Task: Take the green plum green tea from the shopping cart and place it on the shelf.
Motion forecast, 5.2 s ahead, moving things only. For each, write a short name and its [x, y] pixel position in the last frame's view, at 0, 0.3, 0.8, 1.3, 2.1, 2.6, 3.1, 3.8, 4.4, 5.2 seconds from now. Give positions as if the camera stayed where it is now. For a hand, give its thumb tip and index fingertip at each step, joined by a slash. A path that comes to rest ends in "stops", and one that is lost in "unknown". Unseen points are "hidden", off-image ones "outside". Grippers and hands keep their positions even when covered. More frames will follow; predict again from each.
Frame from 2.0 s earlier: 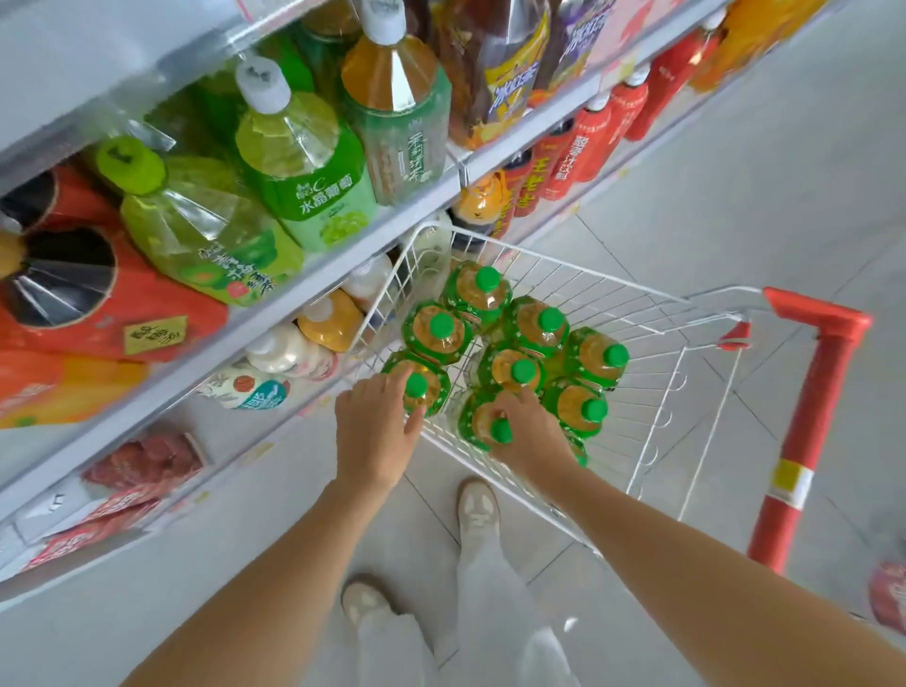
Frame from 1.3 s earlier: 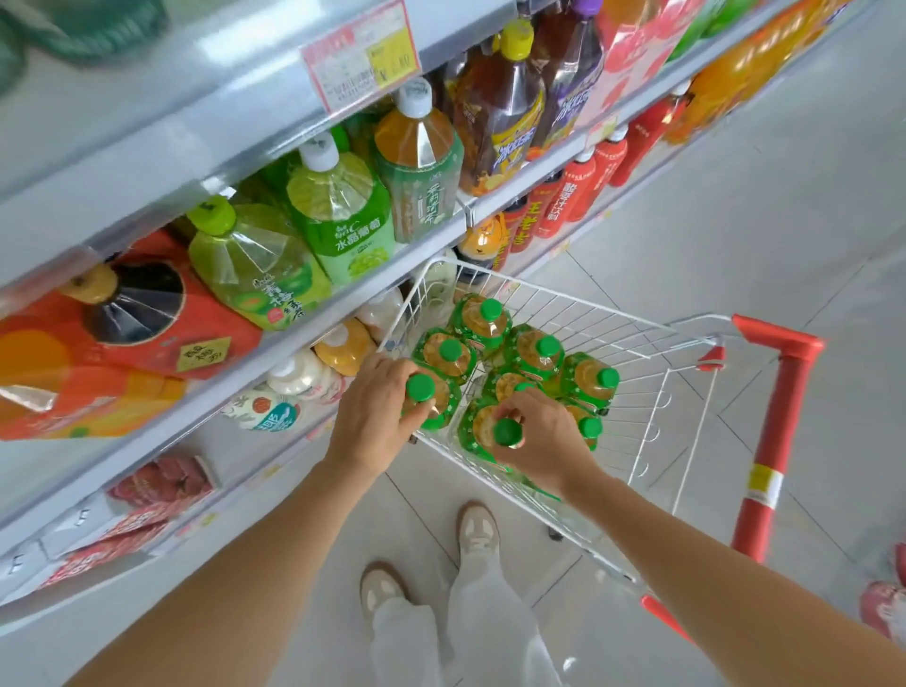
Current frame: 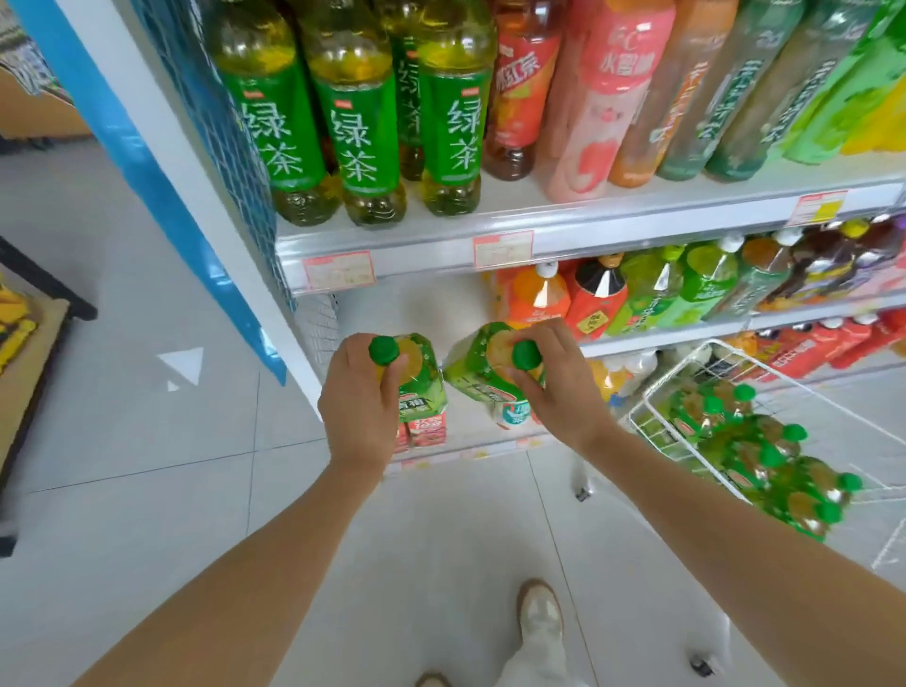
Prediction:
green plum tea bottle: [412, 377] [376, 358] [392, 362] [392, 349] [382, 332] [377, 317] [370, 306] [361, 304] stops
green plum tea bottle: [490, 364] [449, 340] [447, 346] [438, 336] [428, 284] [412, 249] [416, 268] stops
left hand: [400, 349]/[380, 349] [370, 327]/[351, 318] [380, 310]/[356, 297] [384, 290]/[355, 270] [406, 331]/[334, 301] [398, 320]/[338, 299] [384, 331]/[344, 300] [442, 352]/[447, 345] [701, 416]/[706, 393] [727, 405]/[722, 388]
right hand: [511, 369]/[518, 345] [471, 339]/[473, 317] [451, 313]/[450, 288] [430, 286]/[430, 252] [426, 278]/[447, 221] [412, 251]/[437, 220] [370, 307]/[381, 258] [472, 336]/[467, 331] [752, 438]/[773, 423] [746, 450]/[769, 447]

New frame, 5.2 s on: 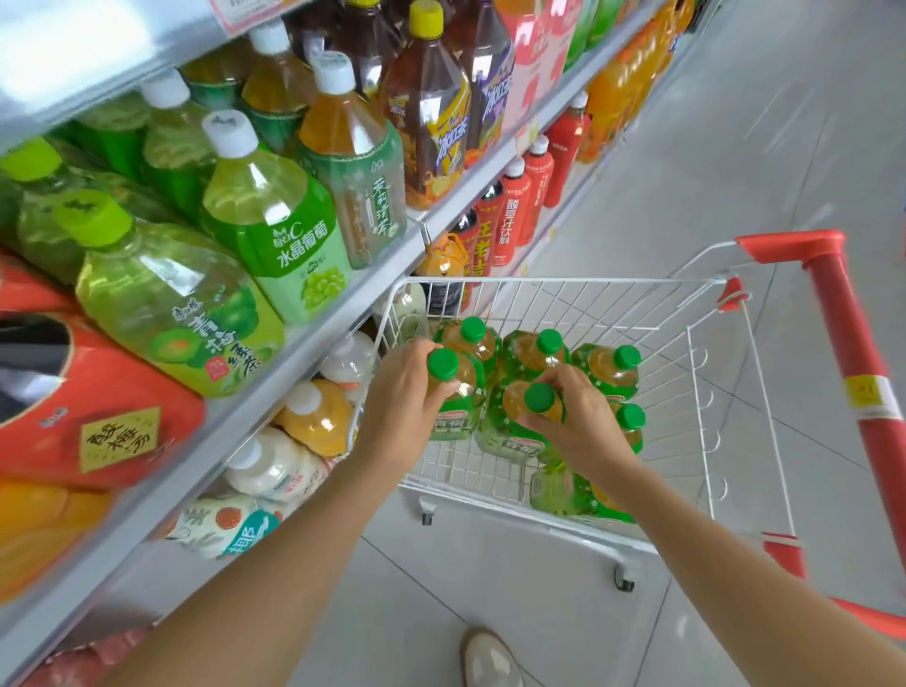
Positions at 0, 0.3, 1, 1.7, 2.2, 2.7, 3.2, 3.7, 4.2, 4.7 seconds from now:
green plum tea bottle: [452, 394] [401, 412] hidden hidden outside outside outside outside outside outside
green plum tea bottle: [521, 418] [518, 410] outside outside outside outside outside outside outside outside
left hand: [457, 379]/[438, 359] [417, 363]/[388, 335] unknown
right hand: [518, 414]/[538, 389] [513, 398]/[539, 357] outside unknown

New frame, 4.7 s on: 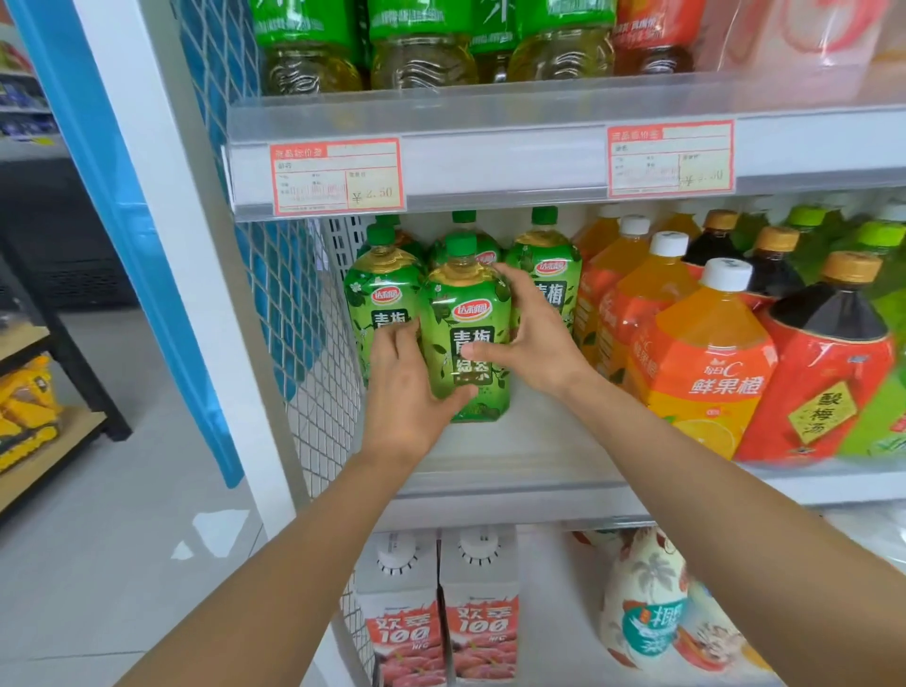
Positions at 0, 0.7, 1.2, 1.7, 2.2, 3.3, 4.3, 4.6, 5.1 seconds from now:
green plum tea bottle: [467, 334] [508, 301] stops
green plum tea bottle: outside outside outside outside outside outside [652, 374] [447, 380] [422, 373]
green plum tea bottle: outside outside outside outside outside outside outside [617, 355] [559, 347]
left hand: [473, 384]/[415, 320] [639, 404]/[637, 386] outside outside outside outside [695, 448]/[581, 343] [489, 430]/[412, 356] [453, 411]/[402, 355]
right hand: [456, 355]/[492, 270] [722, 436]/[704, 413] outside outside outside outside outside [618, 340]/[650, 261] [553, 309]/[575, 259]

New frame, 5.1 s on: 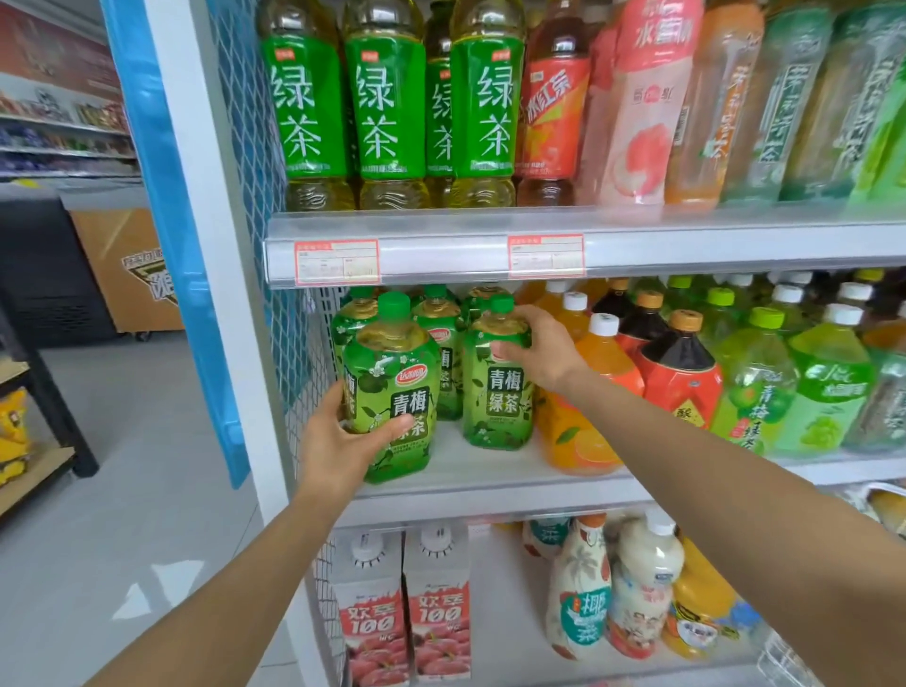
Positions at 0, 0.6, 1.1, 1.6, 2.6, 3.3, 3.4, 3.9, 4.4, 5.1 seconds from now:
green plum tea bottle: [391, 391] [365, 389] [366, 377] stops
green plum tea bottle: outside outside outside outside outside outside outside outside [653, 428] [342, 461]
green plum tea bottle: outside outside outside outside outside outside outside outside [883, 492] [468, 408]
left hand: [413, 419]/[376, 380] [378, 407]/[346, 378] [481, 410]/[469, 366] outside outside outside outside outside/[898, 407] [702, 444]/[594, 362] [385, 466]/[313, 406]
right hand: [490, 347]/[508, 311] [491, 378]/[460, 335] [538, 377]/[523, 354] outside outside outside outside outside [865, 367]/[869, 355] [474, 340]/[477, 325]

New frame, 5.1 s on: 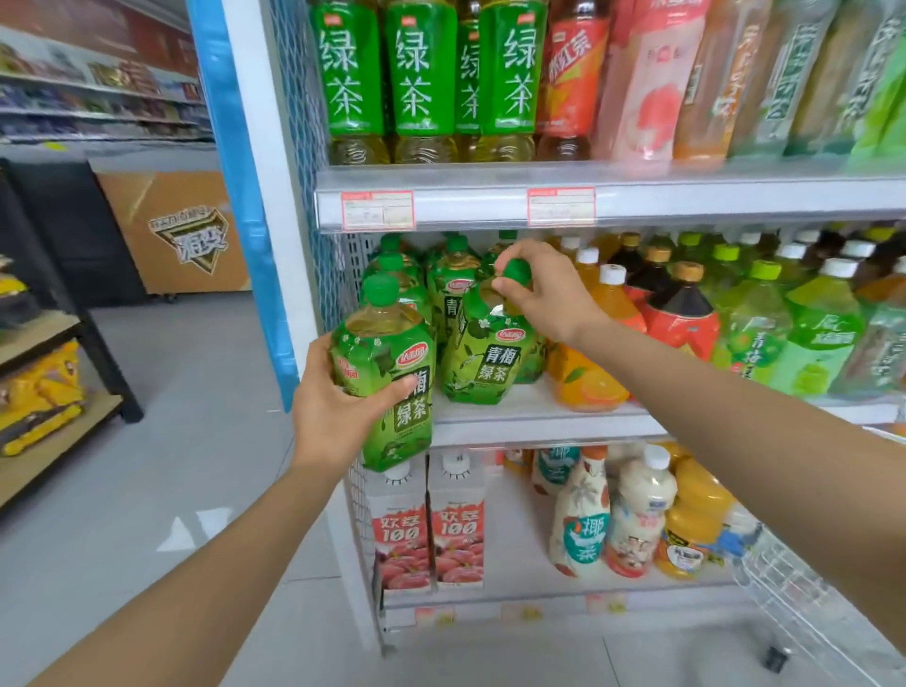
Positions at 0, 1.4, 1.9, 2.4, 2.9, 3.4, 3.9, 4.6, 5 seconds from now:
green plum tea bottle: [385, 375] [466, 362] [528, 329] [522, 330] [527, 319] stops
green plum tea bottle: [488, 340] [458, 324] stops
green plum tea bottle: outside outside outside outside outside outside outside [904, 434] [559, 372]
left hand: [420, 381]/[357, 336] [492, 367]/[447, 320] [469, 365]/[475, 297] [430, 356]/[461, 300] [661, 401]/[664, 386] outside outside outside/[870, 378] [561, 392]/[530, 328]
right hand: [494, 282]/[497, 270] [463, 360]/[462, 304] [512, 332]/[531, 269] [512, 326]/[535, 281] [709, 366]/[701, 343] outside outside outside [558, 371]/[563, 300]

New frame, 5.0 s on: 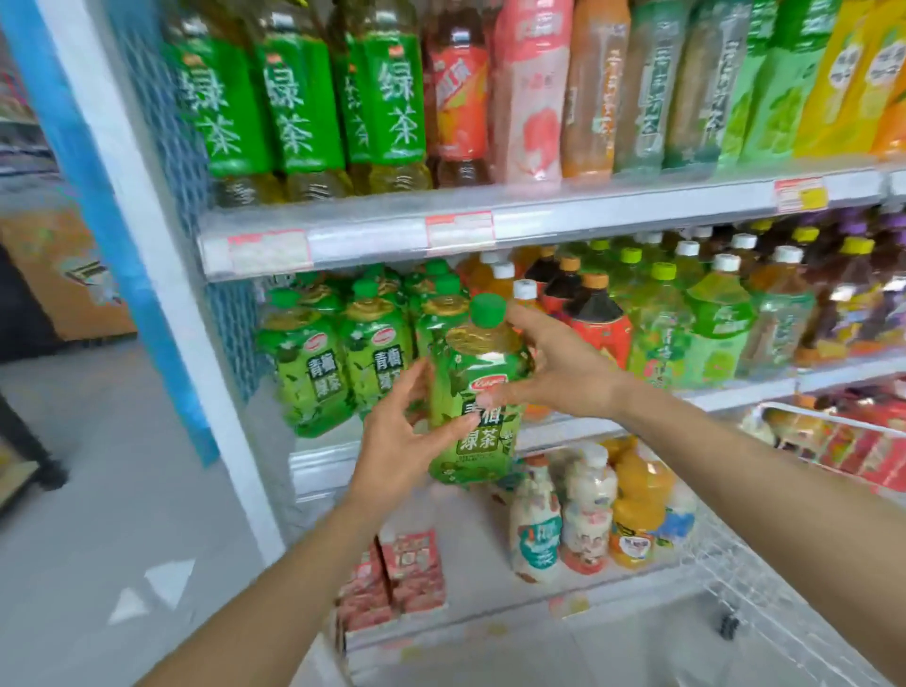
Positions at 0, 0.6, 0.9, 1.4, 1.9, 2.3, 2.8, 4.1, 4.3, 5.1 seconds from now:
green plum tea bottle: [443, 323] [443, 323] [443, 323] [443, 323] [441, 353] [429, 349] [413, 343] stops
green plum tea bottle: [375, 344] [375, 344] [375, 344] [375, 344] [375, 344] [375, 344] [370, 350] [368, 295] stops
green plum tea bottle: [478, 394] [306, 378] [301, 379] [302, 378] [311, 371] [306, 373] [307, 373] [364, 371] [382, 365] [375, 374]
left hand: [477, 418]/[443, 355] [314, 438]/[272, 369] [323, 433]/[266, 369] [323, 422]/[270, 367] [357, 396]/[321, 321] [349, 398]/[322, 322] [355, 383]/[276, 332] [375, 389]/[325, 353] [389, 385]/[348, 351] [258, 420]/[209, 358]
right hand: [467, 401]/[472, 324] [316, 386]/[327, 311] [304, 390]/[319, 316] [299, 376]/[318, 316] [456, 367]/[423, 294] [458, 355]/[427, 295] [352, 332]/[348, 266] [360, 367]/[337, 294] [380, 365]/[358, 293] [256, 310]/[258, 289]

